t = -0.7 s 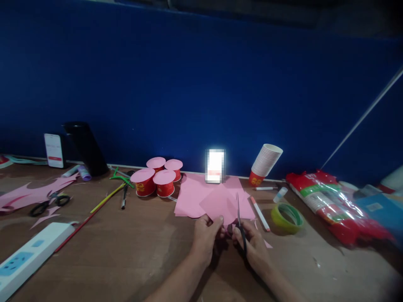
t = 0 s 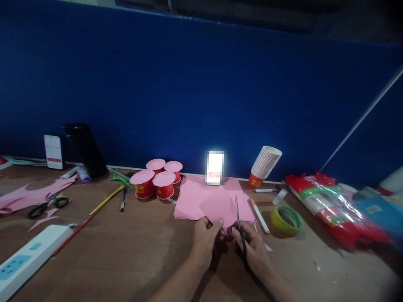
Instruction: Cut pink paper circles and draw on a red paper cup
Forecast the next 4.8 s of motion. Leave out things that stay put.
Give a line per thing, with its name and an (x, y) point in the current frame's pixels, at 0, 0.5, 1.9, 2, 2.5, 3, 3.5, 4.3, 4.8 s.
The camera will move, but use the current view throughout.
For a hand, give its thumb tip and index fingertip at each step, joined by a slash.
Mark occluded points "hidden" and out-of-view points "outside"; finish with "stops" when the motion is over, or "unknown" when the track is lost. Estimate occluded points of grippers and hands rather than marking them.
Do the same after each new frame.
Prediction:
black-handled scissors: (239, 226) (239, 226) (239, 227) (239, 227) (240, 228) (239, 229) (239, 230) (249, 224) (253, 222)
pink paper piece with rounded edge: (220, 207) (220, 207) (221, 208) (220, 208) (220, 208) (220, 208) (219, 209) (227, 210) (233, 213)
left hand: (224, 218)/(221, 221) (224, 217)/(220, 222) (223, 215)/(217, 221) (222, 215)/(217, 221) (221, 213)/(216, 222) (220, 213)/(214, 221) (219, 213)/(213, 221) (224, 216)/(219, 221) (231, 224)/(227, 228)
right hand: (233, 231)/(230, 229) (232, 231)/(230, 231) (232, 233)/(229, 229) (233, 233)/(229, 229) (233, 233)/(229, 228) (233, 233)/(228, 229) (233, 235)/(228, 230) (239, 224)/(238, 215) (238, 226)/(241, 216)

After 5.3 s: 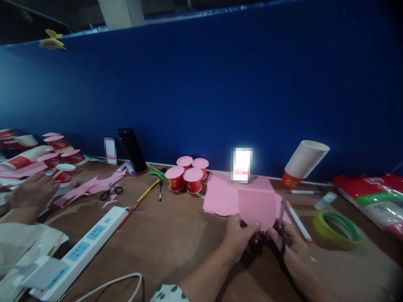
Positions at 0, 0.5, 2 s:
left hand: (262, 222)/(259, 224) (259, 218)/(257, 220) (254, 213)/(252, 215)

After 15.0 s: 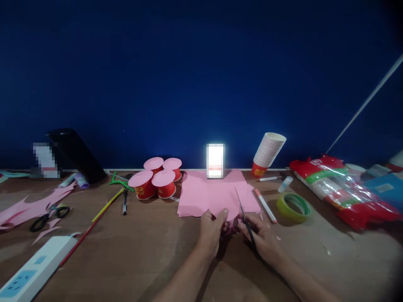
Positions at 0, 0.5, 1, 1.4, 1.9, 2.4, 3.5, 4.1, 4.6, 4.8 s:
right hand: (239, 223)/(235, 220) (239, 225)/(238, 228) (239, 224)/(238, 227) (238, 224)/(240, 229) (239, 225)/(239, 228) (241, 225)/(237, 222) (240, 225)/(239, 227) (240, 225)/(241, 230) stops

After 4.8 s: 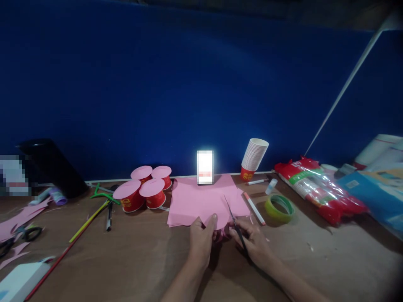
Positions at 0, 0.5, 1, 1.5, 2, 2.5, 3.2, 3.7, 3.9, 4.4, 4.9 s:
right hand: (231, 231)/(233, 237) (231, 231)/(232, 235) (232, 229)/(231, 232) (231, 231)/(231, 234) (231, 231)/(230, 234) (230, 231)/(228, 226) (230, 233)/(232, 238) (229, 234)/(232, 238) (229, 234)/(231, 238) (229, 233)/(229, 235) (229, 233)/(232, 237)

